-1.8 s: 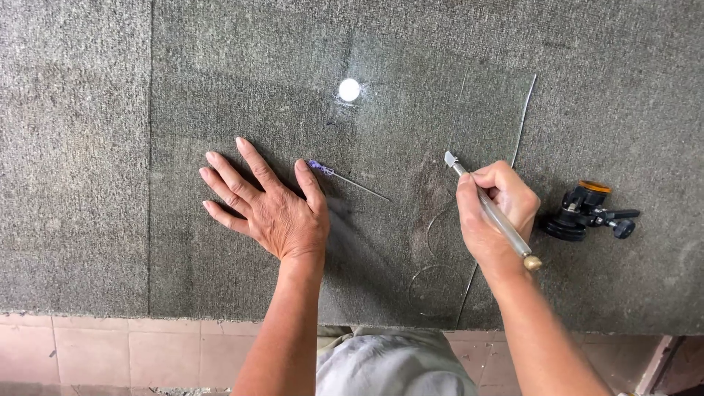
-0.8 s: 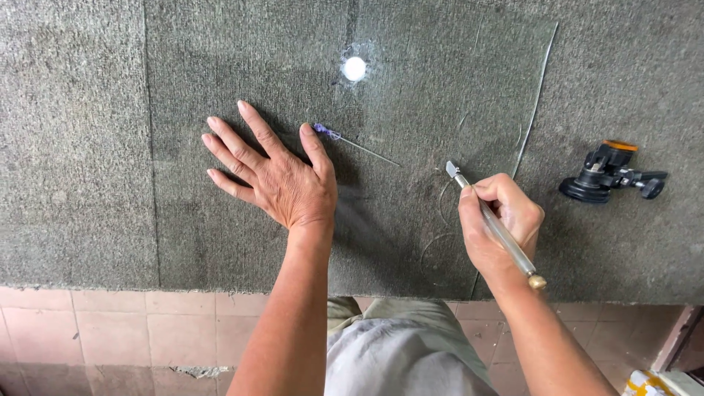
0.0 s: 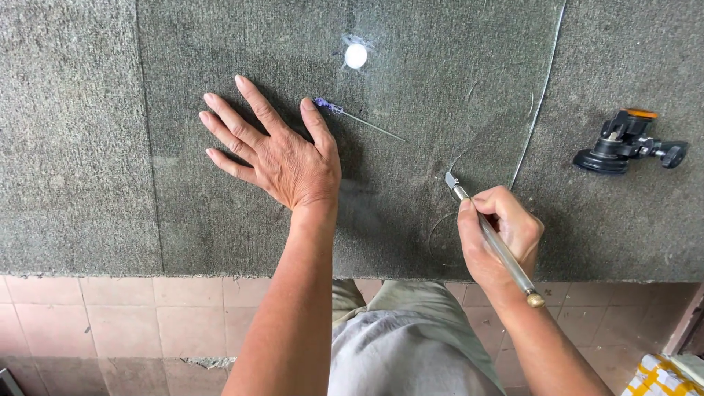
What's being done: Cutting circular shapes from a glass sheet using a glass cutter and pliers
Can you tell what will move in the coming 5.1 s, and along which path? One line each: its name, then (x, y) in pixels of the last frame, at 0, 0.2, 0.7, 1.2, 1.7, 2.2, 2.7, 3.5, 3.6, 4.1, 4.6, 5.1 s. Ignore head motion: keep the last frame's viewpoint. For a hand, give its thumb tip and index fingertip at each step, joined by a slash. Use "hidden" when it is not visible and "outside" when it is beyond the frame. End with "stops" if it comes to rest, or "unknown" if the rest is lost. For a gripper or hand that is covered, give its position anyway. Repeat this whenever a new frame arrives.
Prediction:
pen-style glass cutter with brass end: (493, 239) (490, 248) (482, 274) (472, 294) (462, 312) (448, 379) (478, 323) (469, 329) (459, 326) (460, 326) (466, 325) (494, 332)
large glass sheet: (341, 123) (341, 123) (341, 123) (341, 123) (341, 123) (341, 123) (341, 123) (347, 120) (343, 113) (360, 119) (342, 117) (300, 114)
left hand: (304, 98)/(237, 82) (305, 99)/(238, 82) (307, 101)/(240, 84) (309, 102)/(242, 86) (312, 105)/(243, 87) (305, 161)/(228, 134) (352, 276)/(348, 284) (326, 280)/(336, 280) (330, 275)/(341, 284) (399, 295)/(415, 331) (429, 281)/(429, 317) (440, 299)/(435, 337)
right hand: (469, 201)/(475, 224) (467, 210)/(473, 233) (460, 235)/(469, 257) (454, 254)/(461, 278) (447, 272)/(449, 294) (430, 362)/(438, 366) (468, 300)/(450, 294) (451, 322)/(438, 314) (440, 318)/(432, 315) (442, 301)/(438, 324) (444, 294)/(443, 327) (473, 310)/(468, 338)

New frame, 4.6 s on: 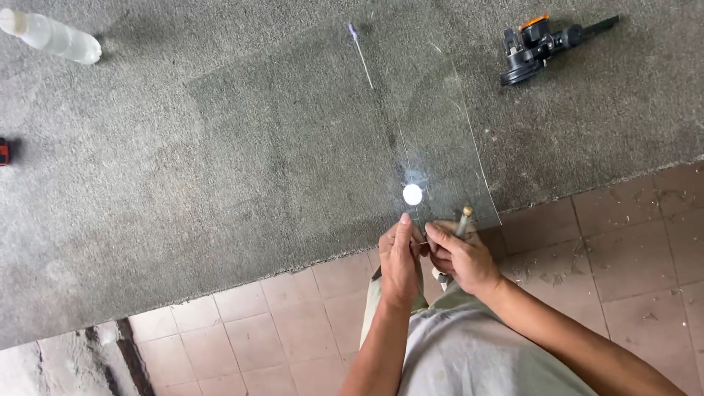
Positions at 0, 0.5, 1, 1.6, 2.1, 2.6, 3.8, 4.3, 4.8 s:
pen-style glass cutter with brass end: (456, 242) (477, 236) (481, 242) (601, 33) outside (619, 97) (536, 165) (501, 178) (487, 188)
large glass sheet: (341, 141) (311, 152) (290, 152) stops
black and orange circle cutter: (539, 47) (539, 47) (539, 47) (549, 50) outside stops
scored glass strip: hidden (440, 110) (432, 113) (432, 113) (441, 114) (454, 126) (446, 121) (448, 128) (448, 136)
left hand: (407, 215)/(424, 246) (403, 216)/(416, 250) (413, 244)/(420, 281) (471, 233)/(469, 246) (474, 211)/(479, 233) (473, 225)/(477, 231) (469, 219)/(472, 219) (476, 224)/(476, 224) (474, 226)/(473, 224)
right hand: (426, 222)/(438, 251) (449, 224)/(458, 250) (449, 235)/(462, 255) (594, 51)/(586, 34) outside (591, 114)/(581, 128) (506, 185)/(520, 176) (475, 198)/(486, 189) (459, 207)/(472, 198)

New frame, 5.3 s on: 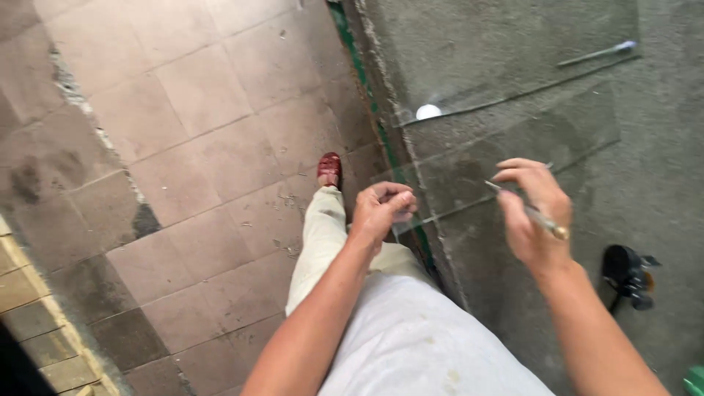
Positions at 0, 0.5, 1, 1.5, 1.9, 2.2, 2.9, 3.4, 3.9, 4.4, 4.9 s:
pen-style glass cutter with brass end: (528, 210) (528, 204) (593, 371) (540, 355) (532, 335) (525, 331) outside outside outside outside outside
scored glass strip: (497, 154) (518, 148) stops
small round glass piece: hidden (406, 208) (527, 240) (527, 262) (516, 254) (514, 254) (521, 276) (510, 390) outside outside (546, 305)
left hand: (411, 194)/(409, 189) (395, 206)/(395, 203) (518, 247)/(511, 233) (494, 242)/(494, 226) (511, 244)/(525, 218) (510, 245)/(524, 215) (528, 260)/(521, 257) (513, 365)/(508, 359) outside outside (529, 294)/(539, 297)
right hand: (506, 191)/(494, 180) (522, 204)/(511, 172) (594, 345)/(576, 344) (538, 326)/(542, 329) (536, 306)/(537, 312) (528, 302)/(531, 310) (505, 372)/(482, 370) outside outside outside outside

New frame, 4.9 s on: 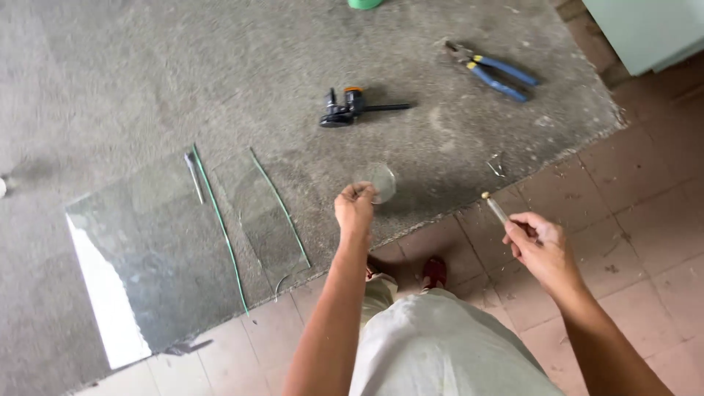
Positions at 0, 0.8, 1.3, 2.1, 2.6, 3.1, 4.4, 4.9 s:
pen-style glass cutter with brass end: (508, 223) (328, 179) (237, 147) (272, 209) (285, 236) (296, 240) (270, 262) (290, 216)
scored glass strip: (262, 222) (262, 222) (262, 222) (273, 220) (273, 225) (275, 224) (273, 242) (280, 237)
small round glass piece: (375, 183) (353, 157) stops
left hand: (373, 190)/(372, 186) (296, 298)/(296, 294) unknown
right hand: (508, 226)/(502, 227) (325, 191)/(330, 188) (247, 163)/(243, 143) (262, 228)/(271, 234) (277, 254)/(275, 250) (285, 255)/(293, 249) (259, 274)/(265, 270) (292, 216)/(261, 219)

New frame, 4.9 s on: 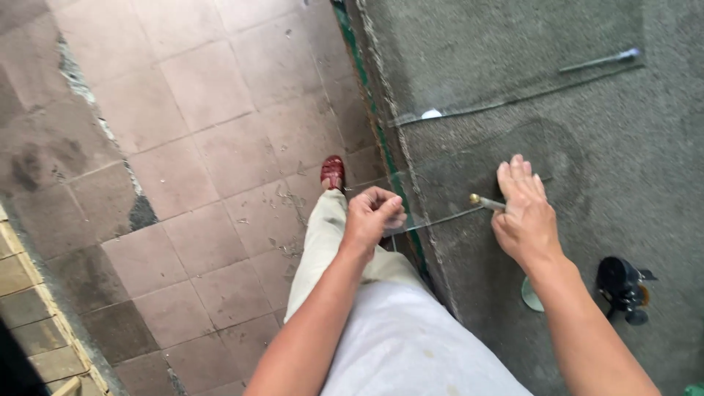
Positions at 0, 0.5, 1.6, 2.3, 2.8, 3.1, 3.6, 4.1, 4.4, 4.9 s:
pen-style glass cutter with brass end: (500, 207) (534, 199) outside outside outside outside outside outside outside outside
scored glass strip: (468, 178) (510, 168) stops
larger round glass piece: hidden (409, 191) outside outside outside outside outside (550, 370) (545, 362) (550, 363)
left hand: (398, 196)/(397, 198) (415, 190)/(413, 189) outside outside outside outside outside (555, 358)/(587, 349) (539, 356)/(577, 348) (544, 359)/(580, 351)
right hand: (500, 209)/(501, 163) (525, 203)/(511, 178) outside outside outside outside outside outside outside outside

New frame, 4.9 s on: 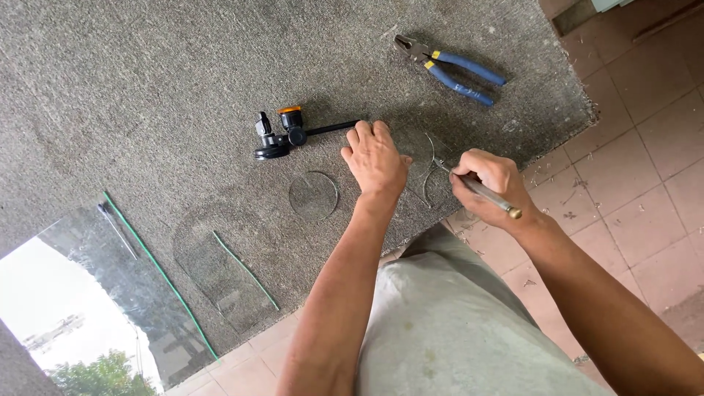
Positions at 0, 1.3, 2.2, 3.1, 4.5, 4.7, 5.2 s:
pen-style glass cutter with brass end: (479, 188) (621, 245) (640, 244) (626, 227) (506, 176) (326, 190) (214, 229)
scored glass strip: (231, 283) (231, 283) (231, 283) (231, 283) (231, 283) (231, 283) (240, 295)
larger round glass piece: (409, 161) (580, 191) (587, 170) (612, 182) (408, 148) (408, 148) hidden
left hand: (409, 163)/(386, 138) (576, 184)/(575, 176) (582, 165)/(579, 155) (616, 187)/(598, 171) (351, 205)/(332, 193) (286, 315)/(276, 318) (263, 328)/(277, 327)
right hand: (451, 174)/(457, 179) (622, 240)/(614, 252) (648, 242)/(635, 251) (631, 208)/(621, 210) (474, 157)/(473, 161) (326, 210)/(330, 213) (239, 240)/(234, 234)

